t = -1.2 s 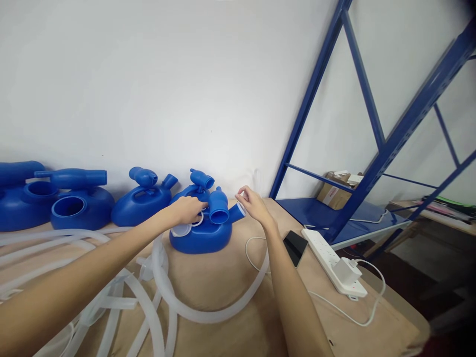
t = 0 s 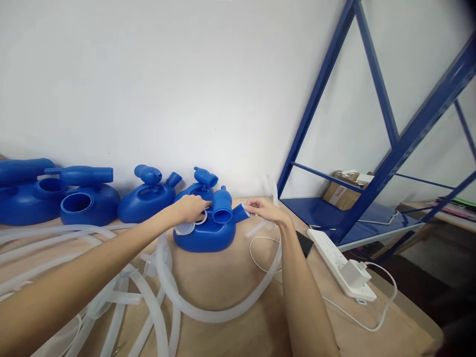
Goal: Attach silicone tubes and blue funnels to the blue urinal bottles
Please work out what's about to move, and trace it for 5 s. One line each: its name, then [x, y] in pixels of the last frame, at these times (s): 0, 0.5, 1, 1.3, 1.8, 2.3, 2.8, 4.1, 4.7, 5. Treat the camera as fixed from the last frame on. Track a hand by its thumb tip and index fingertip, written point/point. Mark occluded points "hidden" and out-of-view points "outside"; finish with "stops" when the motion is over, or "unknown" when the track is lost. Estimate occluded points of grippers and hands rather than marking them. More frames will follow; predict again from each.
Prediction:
right hand: [241, 206]/[249, 214] [239, 203]/[247, 212] [239, 202]/[245, 210] [239, 202]/[243, 210] [239, 202]/[244, 210] [239, 202]/[243, 209] [238, 201]/[243, 209] [252, 210]/[249, 210] [250, 210]/[249, 213] [246, 209]/[249, 212]

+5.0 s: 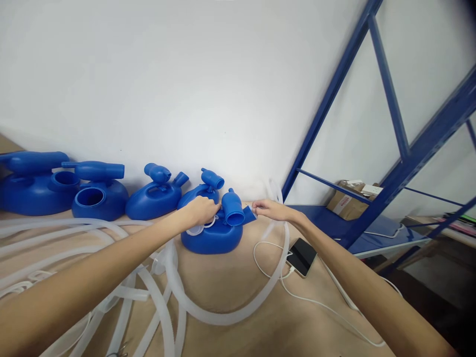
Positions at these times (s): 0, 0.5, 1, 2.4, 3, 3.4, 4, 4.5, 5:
right hand: [252, 213]/[255, 216] [251, 211]/[257, 215] [255, 215]/[256, 217] [251, 215]/[242, 207] [248, 215]/[243, 211] [251, 214]/[240, 207] [256, 215]/[242, 207] [259, 217]/[243, 206] [257, 216]/[246, 201]

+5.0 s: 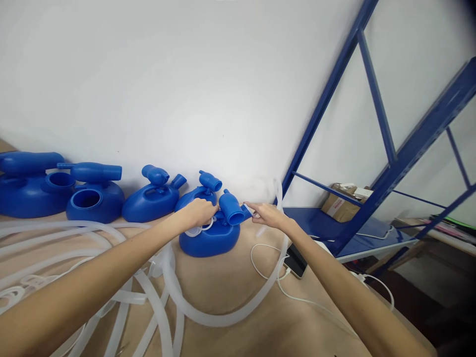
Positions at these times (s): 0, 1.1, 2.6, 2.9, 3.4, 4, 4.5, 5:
right hand: [255, 218]/[244, 204] [255, 213]/[240, 205] [258, 214]/[243, 200] [249, 210]/[242, 203] stops

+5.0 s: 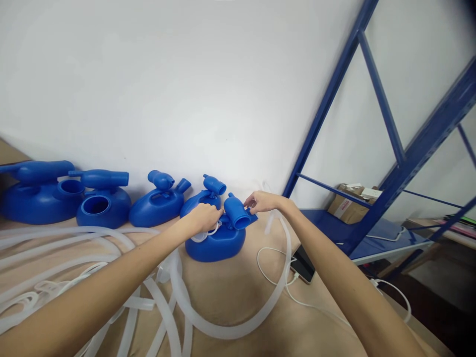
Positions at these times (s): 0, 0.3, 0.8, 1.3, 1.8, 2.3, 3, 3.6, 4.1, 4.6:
blue urinal bottle with funnel: [216, 240] [216, 239] [216, 240] [227, 227] [233, 209] [236, 213] stops
translucent silicone tube: [238, 332] [238, 332] [239, 332] [254, 341] [253, 310] [248, 349] outside outside outside outside
large white cap with ring: [202, 235] [201, 234] [202, 235] [224, 229] [228, 207] [186, 205] [20, 287] [4, 303] [37, 303] [37, 303]
small white cap with ring: [251, 207] [250, 207] [265, 204] [286, 200] [290, 198] [242, 222] [139, 274] [102, 262] [61, 296] [61, 296]
left hand: [217, 221]/[220, 215] [215, 219]/[218, 215] [217, 220]/[220, 214] [232, 219]/[229, 211] [236, 196]/[232, 191] [201, 184]/[199, 192] [95, 240]/[75, 252] [52, 262]/[41, 274] [73, 255]/[58, 265] [59, 227]/[51, 238]
right hand: [252, 213]/[243, 208] [254, 210]/[244, 206] [250, 207]/[240, 202] [282, 185]/[279, 179] [282, 184]/[279, 176] [220, 212]/[218, 197] [146, 258]/[129, 260] [89, 267]/[75, 262] [139, 262]/[124, 252] [218, 226]/[201, 202]

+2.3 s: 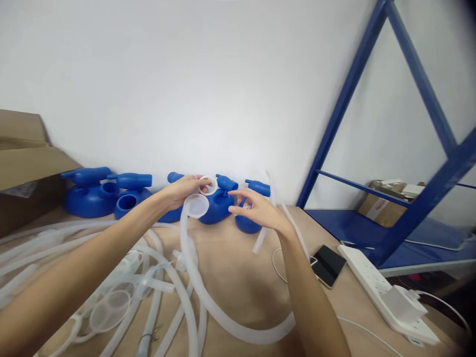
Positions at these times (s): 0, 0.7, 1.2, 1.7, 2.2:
translucent silicone tube: [257, 337] outside outside outside [196, 353]
large white cap with ring: [199, 201] [79, 260] [69, 271] [90, 274] [90, 274]
small white cap with ring: [248, 216] [158, 256] [132, 245] [104, 267] [104, 267]
left hand: [212, 182]/[210, 189] [127, 229]/[114, 238] [98, 243]/[92, 253] [112, 240]/[102, 248] [101, 216]/[97, 225]
right hand: [230, 208]/[228, 194] [165, 245]/[151, 246] [123, 250]/[113, 245] [159, 248]/[148, 240] [223, 218]/[206, 195]

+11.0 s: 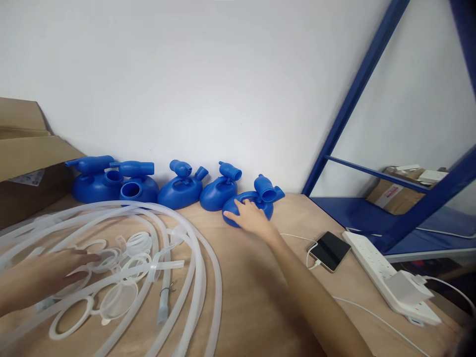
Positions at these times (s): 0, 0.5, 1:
blue urinal bottle with funnel: [249, 207] [249, 208] [262, 210]
right hand: [225, 210]/[234, 199] [266, 198]/[274, 178] [263, 204]/[279, 183]

